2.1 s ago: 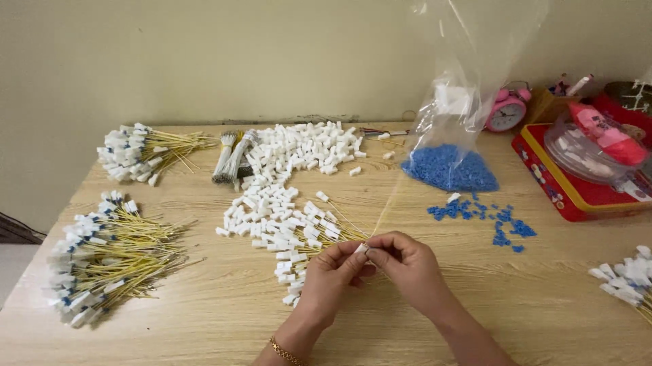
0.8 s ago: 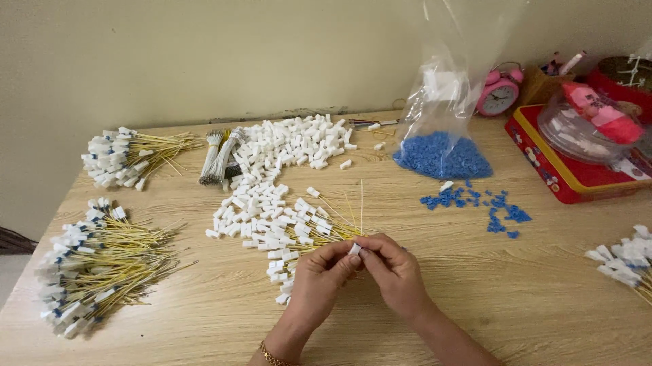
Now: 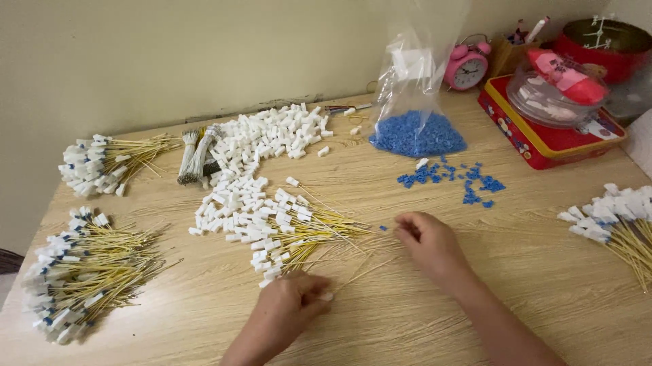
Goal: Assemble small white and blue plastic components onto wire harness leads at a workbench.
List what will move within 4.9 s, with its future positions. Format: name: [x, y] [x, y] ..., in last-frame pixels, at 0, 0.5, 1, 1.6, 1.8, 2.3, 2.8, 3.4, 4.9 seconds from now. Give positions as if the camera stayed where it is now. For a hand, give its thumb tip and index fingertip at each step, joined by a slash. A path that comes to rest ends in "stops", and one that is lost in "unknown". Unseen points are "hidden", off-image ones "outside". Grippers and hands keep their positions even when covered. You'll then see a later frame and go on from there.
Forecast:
white connector with wire leads: [327, 296] [318, 317] stops
white connector with wire leads: [292, 181] [292, 181] [292, 184] [331, 259] [329, 260] [325, 272] [338, 316] [331, 321] [331, 321]
white connector with wire leads: hidden hidden hidden hidden hidden hidden hidden [276, 258] [341, 239]
small blue plastic clip: [337, 272] [329, 300] [329, 300] hidden hidden hidden hidden hidden hidden
small blue plastic clip: [383, 228] [384, 232] [385, 237] [339, 250] [335, 253] [330, 269] hidden hidden hidden
left hand: [327, 302]/[328, 282] [292, 189]/[295, 176] [297, 192]/[292, 187] [341, 270]/[339, 253] [339, 268]/[338, 252] [328, 278]/[325, 262] [337, 319]/[339, 303] [273, 263]/[272, 257] [339, 251]/[339, 238]
right hand: [398, 229]/[399, 219] [394, 231]/[397, 226] [390, 240]/[383, 234] [347, 255]/[342, 249] [345, 258]/[337, 249] [354, 267]/[342, 259] [412, 199]/[406, 194] [403, 200]/[406, 197] [357, 240]/[352, 231]

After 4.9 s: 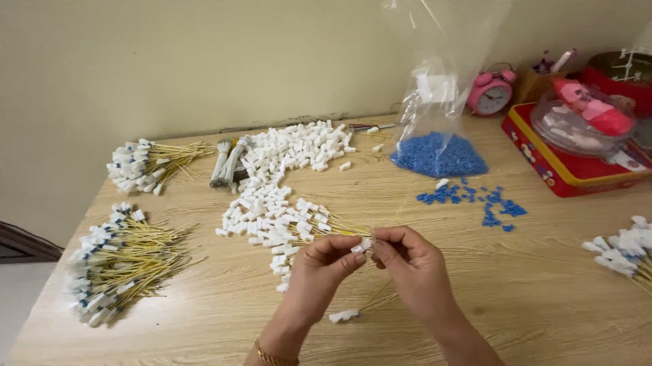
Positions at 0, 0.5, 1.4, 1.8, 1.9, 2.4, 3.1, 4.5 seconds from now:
white connector with wire leads: [362, 245] [358, 252] [361, 252] [357, 268] [352, 287] [340, 311] stops
white connector with wire leads: hidden hidden hidden hidden hidden hidden [316, 210] [367, 248]
small blue plastic clip: [374, 241] [374, 242] [363, 249] [359, 268] [355, 286] hidden hidden hidden
small blue plastic clip: hidden hidden hidden hidden hidden hidden [431, 219] [370, 246]
left hand: [359, 256]/[360, 244] [357, 258]/[358, 245] [359, 260]/[364, 248] [353, 276]/[354, 264] [350, 293]/[350, 282] [319, 244]/[323, 239] [306, 210]/[317, 203] [362, 254]/[369, 243]
right hand: [377, 247]/[373, 238] [376, 249]/[373, 241] [371, 263]/[361, 247] [406, 232]/[401, 224] [427, 216]/[427, 209] [446, 212]/[442, 207] [431, 225]/[433, 220] [376, 255]/[368, 242]

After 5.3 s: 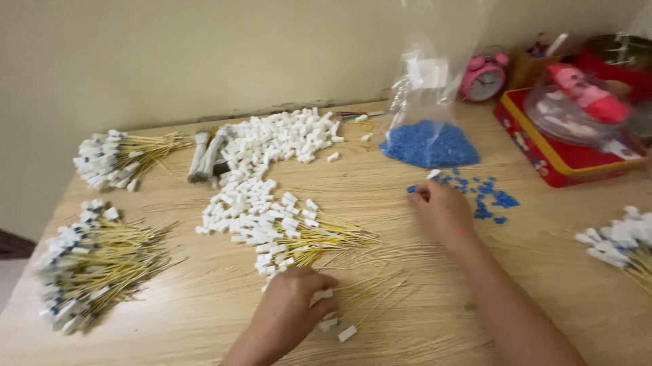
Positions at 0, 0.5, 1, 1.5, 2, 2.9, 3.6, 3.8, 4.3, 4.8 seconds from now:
white connector with wire leads: hidden hidden [316, 198] [350, 238] [351, 238] [354, 239] [332, 286] [340, 304] [343, 313] [343, 313]
small blue plastic clip: hidden [411, 198] [408, 210] [355, 236] [361, 235] [358, 236] hidden hidden hidden hidden
left hand: [334, 301]/[332, 284] [302, 206]/[315, 203] [320, 203]/[319, 195] [352, 248]/[355, 229] [347, 240]/[362, 231] [351, 244]/[361, 233] [333, 290]/[336, 281] [338, 308]/[344, 292] [281, 201]/[288, 192] [312, 229]/[314, 223]
right hand: [411, 197]/[419, 193] [411, 199]/[421, 202] [409, 220]/[404, 209] [358, 240]/[355, 232] [369, 236]/[364, 230] [361, 242]/[354, 232] [413, 199]/[414, 191] [401, 195]/[404, 189] [406, 188]/[412, 185] [417, 193]/[419, 189]

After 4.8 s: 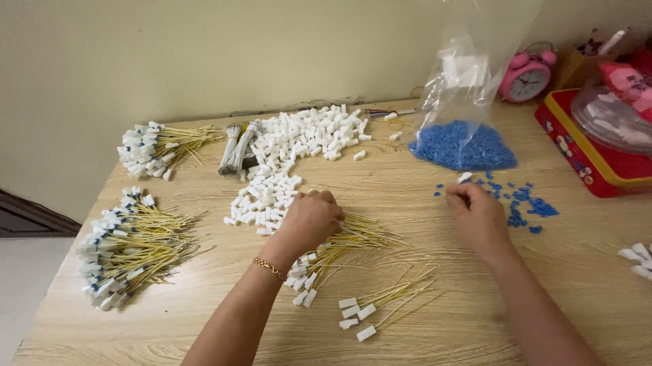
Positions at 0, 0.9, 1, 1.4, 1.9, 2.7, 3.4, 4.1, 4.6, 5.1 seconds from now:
white connector with wire leads: [339, 222] [350, 218] [353, 220] [348, 216] [367, 218] [381, 258] [363, 281] [347, 307] [347, 307] hidden
white connector with wire leads: hidden hidden hidden hidden hidden hidden [340, 265] [335, 257] [335, 250] [353, 270]
small blue plastic clip: hidden [392, 234] [389, 237] [387, 237] [376, 230] [387, 259] [363, 284] hidden hidden hidden
small blue plastic clip: hidden [419, 215] [419, 215] [419, 215] [419, 215] [419, 215] [419, 215] [417, 233] [415, 246] [386, 256]
left hand: [338, 225]/[341, 220] [350, 226]/[354, 214] [352, 230]/[358, 216] [353, 226]/[352, 212] [355, 221]/[362, 210] [382, 278]/[388, 261] [363, 295]/[367, 281] [343, 270]/[335, 254] [342, 252]/[334, 248] [356, 278]/[358, 263]
right hand: [450, 196]/[452, 191] [400, 238]/[394, 232] [396, 240]/[391, 234] [393, 239]/[383, 233] [383, 236]/[378, 226] [393, 265]/[388, 255] [375, 296]/[368, 279] [407, 213]/[420, 214] [426, 241]/[416, 248] [398, 251]/[380, 248]

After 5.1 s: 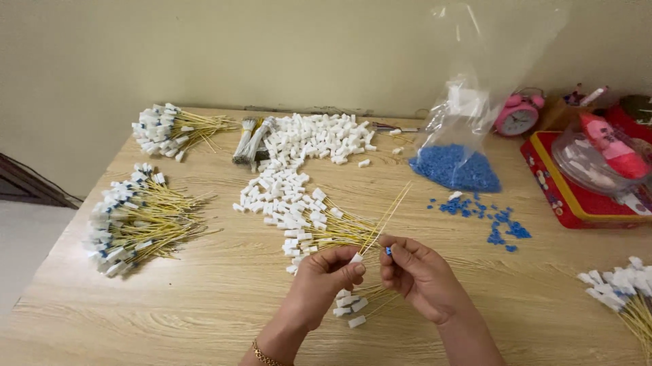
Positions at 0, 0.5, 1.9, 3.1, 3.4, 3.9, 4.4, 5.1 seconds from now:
white connector with wire leads: [357, 259] [359, 256] [358, 296] [358, 293] hidden hidden hidden hidden
white connector with wire leads: hidden hidden [337, 213] [352, 218] [369, 243] [372, 250] [372, 249] [356, 277]
small blue plastic clip: hidden hidden [430, 209] [415, 240] [381, 246] [380, 248] [375, 245] [363, 280]
left hand: [360, 267]/[361, 254] [363, 265]/[364, 254] [361, 300]/[362, 285] [349, 224]/[345, 217] [372, 254]/[375, 236] [376, 259]/[379, 243] [372, 257]/[376, 245] [349, 265]/[350, 255]
right hand: [399, 247]/[383, 243] [387, 255]/[379, 249] [430, 214]/[430, 207] [420, 242]/[414, 232] [389, 247]/[385, 239] [385, 250]/[383, 241] [380, 253]/[375, 240] [435, 199]/[436, 190]

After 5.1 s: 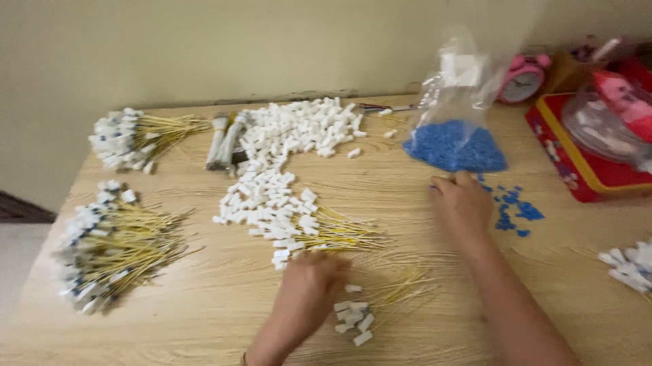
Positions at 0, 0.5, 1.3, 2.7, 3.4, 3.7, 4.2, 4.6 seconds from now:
white connector with wire leads: hidden hidden [354, 229] [372, 251] [363, 261] [359, 290] stops
small blue plastic clip: hidden [428, 192] [378, 242] [377, 248] [370, 262] hidden hidden hidden
left hand: [343, 276]/[344, 265] [308, 201]/[314, 195] [349, 234]/[362, 228] [374, 264]/[380, 243] [361, 272]/[367, 254] [354, 290]/[362, 277] [303, 193]/[317, 186] [300, 197]/[308, 199]
right hand: [432, 190]/[432, 180] [427, 196]/[432, 192] [385, 250]/[382, 241] [384, 254]/[377, 243] [417, 234]/[413, 221] [452, 202]/[453, 194] [450, 207]/[452, 201] [442, 209]/[444, 205]

